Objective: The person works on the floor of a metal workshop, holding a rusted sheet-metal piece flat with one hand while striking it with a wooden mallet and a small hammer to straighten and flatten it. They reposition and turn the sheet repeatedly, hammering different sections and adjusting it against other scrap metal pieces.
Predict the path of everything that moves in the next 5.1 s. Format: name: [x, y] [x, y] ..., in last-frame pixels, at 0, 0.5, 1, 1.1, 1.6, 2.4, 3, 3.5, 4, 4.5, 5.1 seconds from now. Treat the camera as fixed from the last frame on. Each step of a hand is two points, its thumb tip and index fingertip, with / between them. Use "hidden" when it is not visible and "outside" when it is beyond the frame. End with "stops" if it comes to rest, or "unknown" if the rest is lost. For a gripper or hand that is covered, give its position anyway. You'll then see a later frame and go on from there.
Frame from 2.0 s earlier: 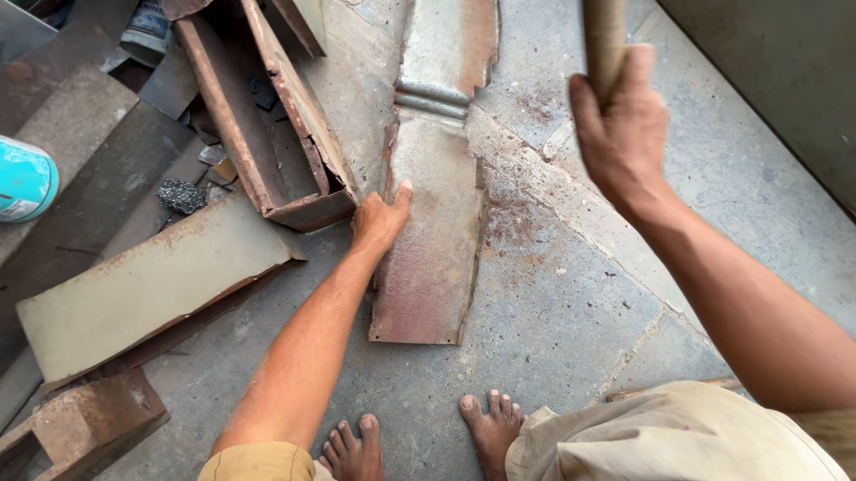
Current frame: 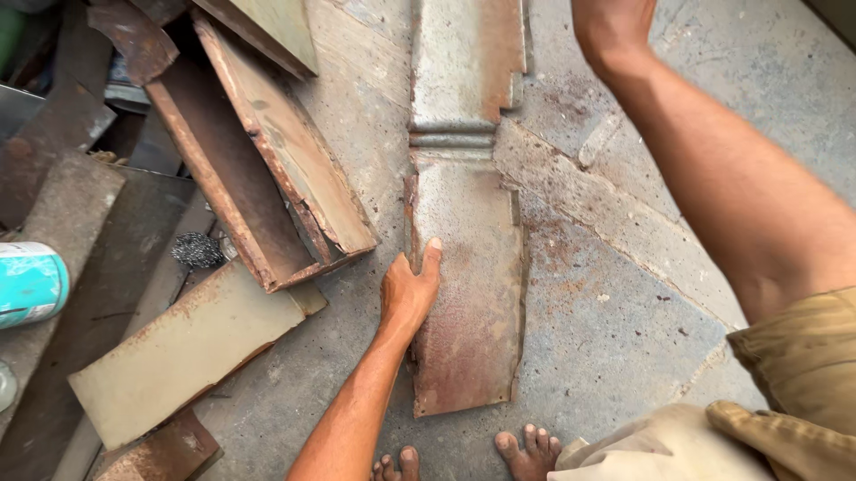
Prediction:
rusty ribbed sheet-metal strip: [457, 167] [456, 162] [455, 163] [454, 160] [458, 155] [463, 145] [533, 140] [523, 110] [493, 124] [495, 123] [504, 116]
large wooden-handled mallet: hidden hidden hidden [595, 11] [592, 45] [625, 97] [681, 157] [756, 120] [665, 76] [731, 83] outside
left hand: [437, 245]/[420, 264] [434, 246]/[420, 263] [432, 248]/[416, 273] [433, 244]/[415, 268] [438, 238]/[421, 262] [448, 221]/[421, 240] [510, 194]/[499, 190] [545, 180]/[539, 153] [551, 173]/[544, 145] [534, 200]/[525, 154] [542, 188]/[530, 148]

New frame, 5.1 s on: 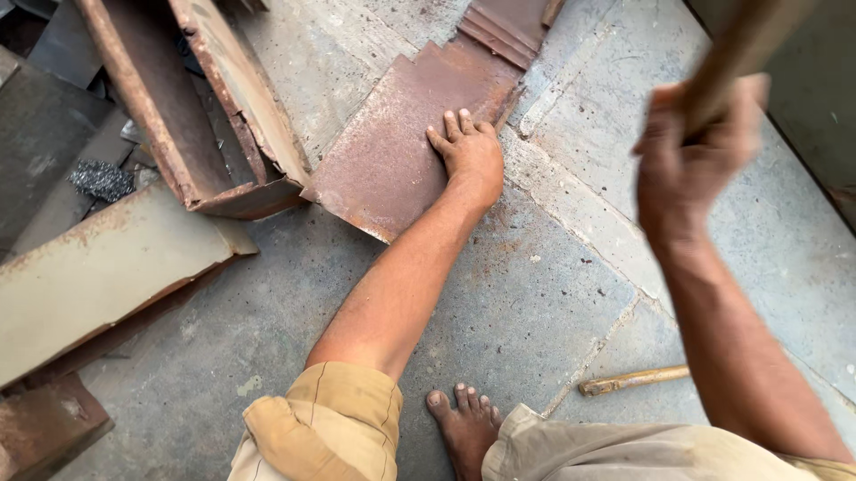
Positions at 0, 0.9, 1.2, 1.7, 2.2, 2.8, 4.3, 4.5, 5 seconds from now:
large wooden-handled mallet: [733, 56] [678, 62] [641, 35] [553, 51] [548, 58] [552, 39] [595, 67] [699, 68] [607, 68]
right hand: [669, 84]/[674, 101] [618, 113]/[615, 127] [598, 108]/[607, 111] [558, 157]/[570, 160] [560, 127]/[565, 124] [555, 108]/[559, 108] [575, 144]/[585, 138] [616, 92]/[616, 120] [581, 138]/[592, 141]

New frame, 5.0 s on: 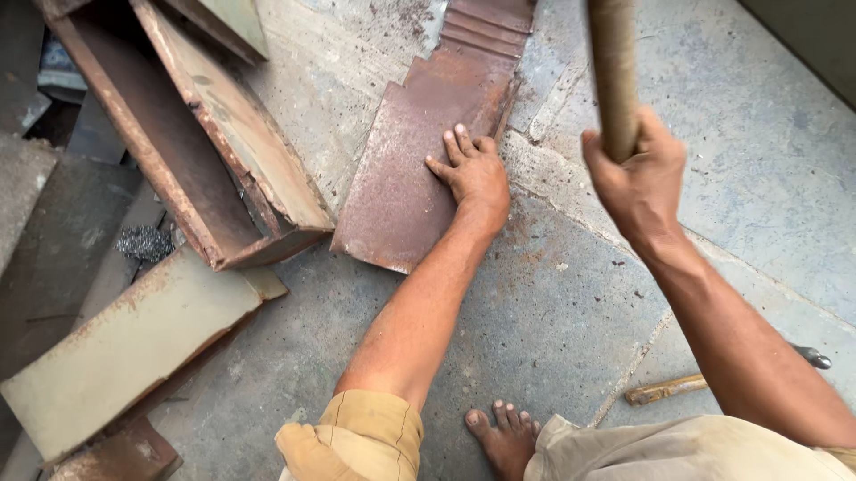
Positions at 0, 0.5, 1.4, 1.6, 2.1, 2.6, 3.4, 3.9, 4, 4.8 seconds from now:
rusty ribbed sheet-metal strip: [447, 96] [449, 100] [431, 83] [416, 74] [445, 35] [460, 43] [474, 21] [474, 27] [477, 26] [489, 50]
large wooden-handled mallet: [613, 60] [667, 67] [633, 153] [631, 160] [627, 164] [642, 72] outside outside outside outside
left hand: [489, 176]/[473, 137] [483, 168]/[472, 136] [482, 121]/[472, 97] [477, 88]/[468, 68] [480, 141]/[484, 70] [492, 137]/[452, 52] [497, 114]/[456, 39] [504, 135]/[458, 49] [505, 135]/[459, 47] [507, 138]/[467, 58]
right hand: [593, 137]/[607, 138] [613, 139]/[631, 142] [597, 234]/[609, 246] [592, 244]/[604, 258] [584, 245]/[593, 259] [641, 168]/[649, 180] outside outside [626, 3]/outside [464, 417]/[471, 399]

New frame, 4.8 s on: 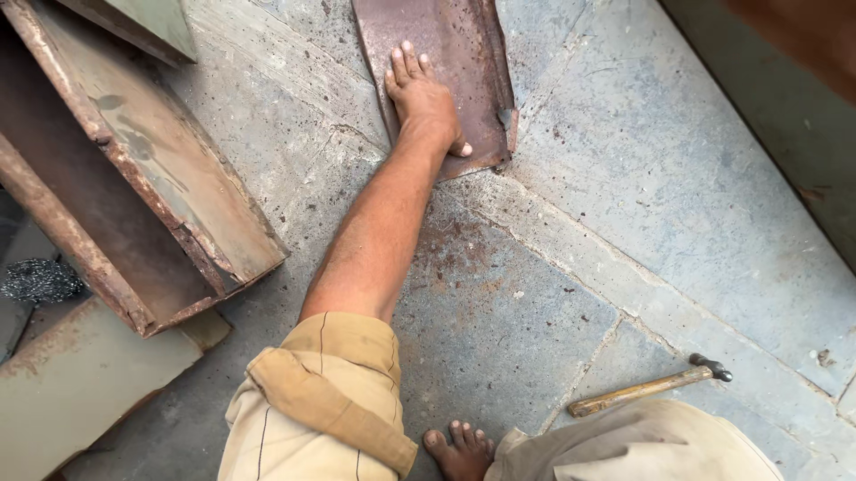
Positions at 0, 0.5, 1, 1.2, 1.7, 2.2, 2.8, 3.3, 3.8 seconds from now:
rusty ribbed sheet-metal strip: [449, 60] [450, 75] [444, 71] [442, 67] [444, 75] [427, 39] [428, 56] [431, 65] [430, 67]
large wooden-handled mallet: [601, 16] [625, 47] [581, 53] [575, 50] [557, 68] [769, 57] [723, 78] [643, 93] [523, 99]
left hand: [465, 155]/[426, 65] [467, 155]/[421, 53] [464, 158]/[414, 57] [461, 157]/[413, 57] [463, 155]/[416, 56] [430, 87]/[370, 12] [429, 83]/[374, 22] [431, 101]/[375, 28] [425, 106]/[374, 37]
right hand: [419, 433]/[425, 412] [594, 59]/[610, 69] [557, 45]/[571, 70] [551, 30]/[570, 38] [561, 104]/[579, 106] [676, 72]/[716, 74] [659, 104]/[679, 96] [615, 142]/[637, 145] [533, 192]/[552, 196]

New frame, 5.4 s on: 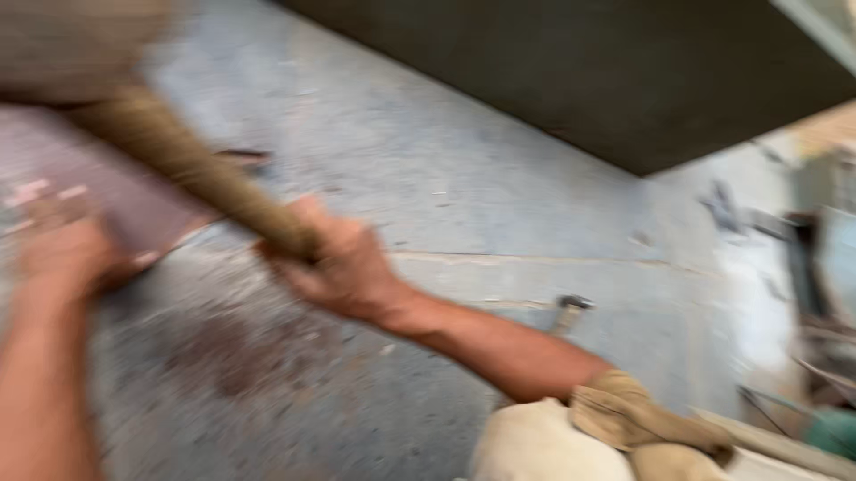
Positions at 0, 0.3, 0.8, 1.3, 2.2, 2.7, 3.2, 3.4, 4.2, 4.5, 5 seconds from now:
rusty ribbed sheet-metal strip: [114, 187] [79, 145] [66, 134] [78, 144] [87, 151] [110, 170] [126, 179] [119, 172] [60, 113] [1, 118] [68, 385]
large wooden-handled mallet: [140, 127] [210, 124] [201, 81] [220, 73] [147, 63] [220, 103] [237, 146] [263, 158] [323, 170] [324, 169] [346, 198]
left hand: [149, 254]/[62, 177] [121, 250]/[51, 176] [119, 253]/[52, 180] [124, 256]/[59, 185] [125, 255]/[63, 185] [115, 255]/[66, 185] [105, 241]/[62, 175] [110, 242]/[65, 178] [134, 221]/[76, 238] [138, 287]/[145, 304] outside
right hand: [268, 257]/[287, 242] [280, 214]/[306, 208] [263, 161]/[289, 160] [244, 120]/[266, 119] [131, 54]/[164, 63] [228, 126]/[260, 121] [318, 213]/[344, 207] [338, 229]/[367, 224] [351, 247]/[363, 253] [351, 245]/[360, 252] [360, 263]/[370, 257]

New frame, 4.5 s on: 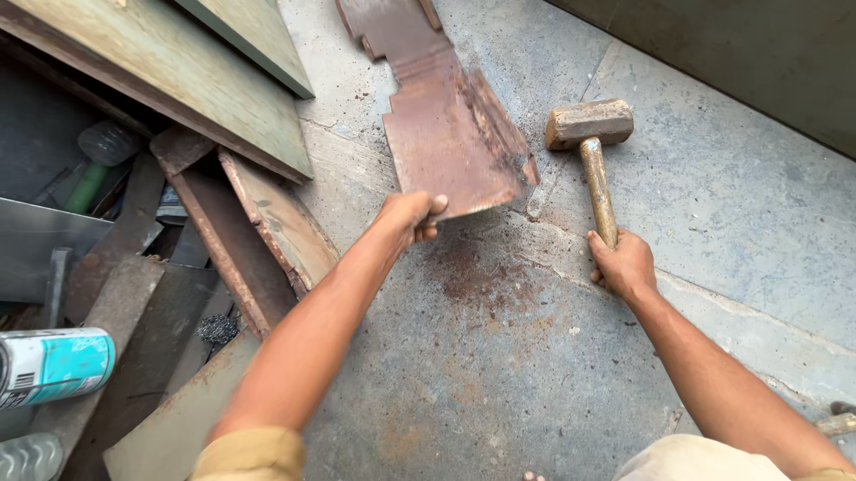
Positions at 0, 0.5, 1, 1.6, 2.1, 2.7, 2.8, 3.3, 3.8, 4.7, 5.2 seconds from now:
rusty ribbed sheet-metal strip: [428, 87] [411, 213] [444, 226] [436, 233] [380, 263] [367, 275] [378, 304] [449, 342] [449, 344] [447, 343] [462, 334]
large wooden-handled mallet: [593, 160] [602, 184] [616, 254] [611, 295] [793, 90] [705, 249] [753, 279] [732, 282] stops
left hand: [441, 202]/[440, 214] [326, 395]/[293, 364] [336, 449]/[319, 409] [366, 352]/[354, 343] [302, 332]/[286, 322] [289, 329]/[286, 318] [287, 354]/[287, 346] [322, 405]/[318, 395] [461, 268]/[447, 233] [491, 237]/[477, 207] [489, 242]/[477, 212]
right hand: [589, 234]/[595, 245] [591, 252]/[602, 253] [592, 329]/[598, 342] [609, 364]/[603, 387] [708, 218]/[728, 224] [675, 312]/[673, 331] [715, 333]/[725, 347] [531, 298]/[501, 277] [491, 315]/[498, 312] [504, 326]/[500, 322] [500, 329]/[501, 329]

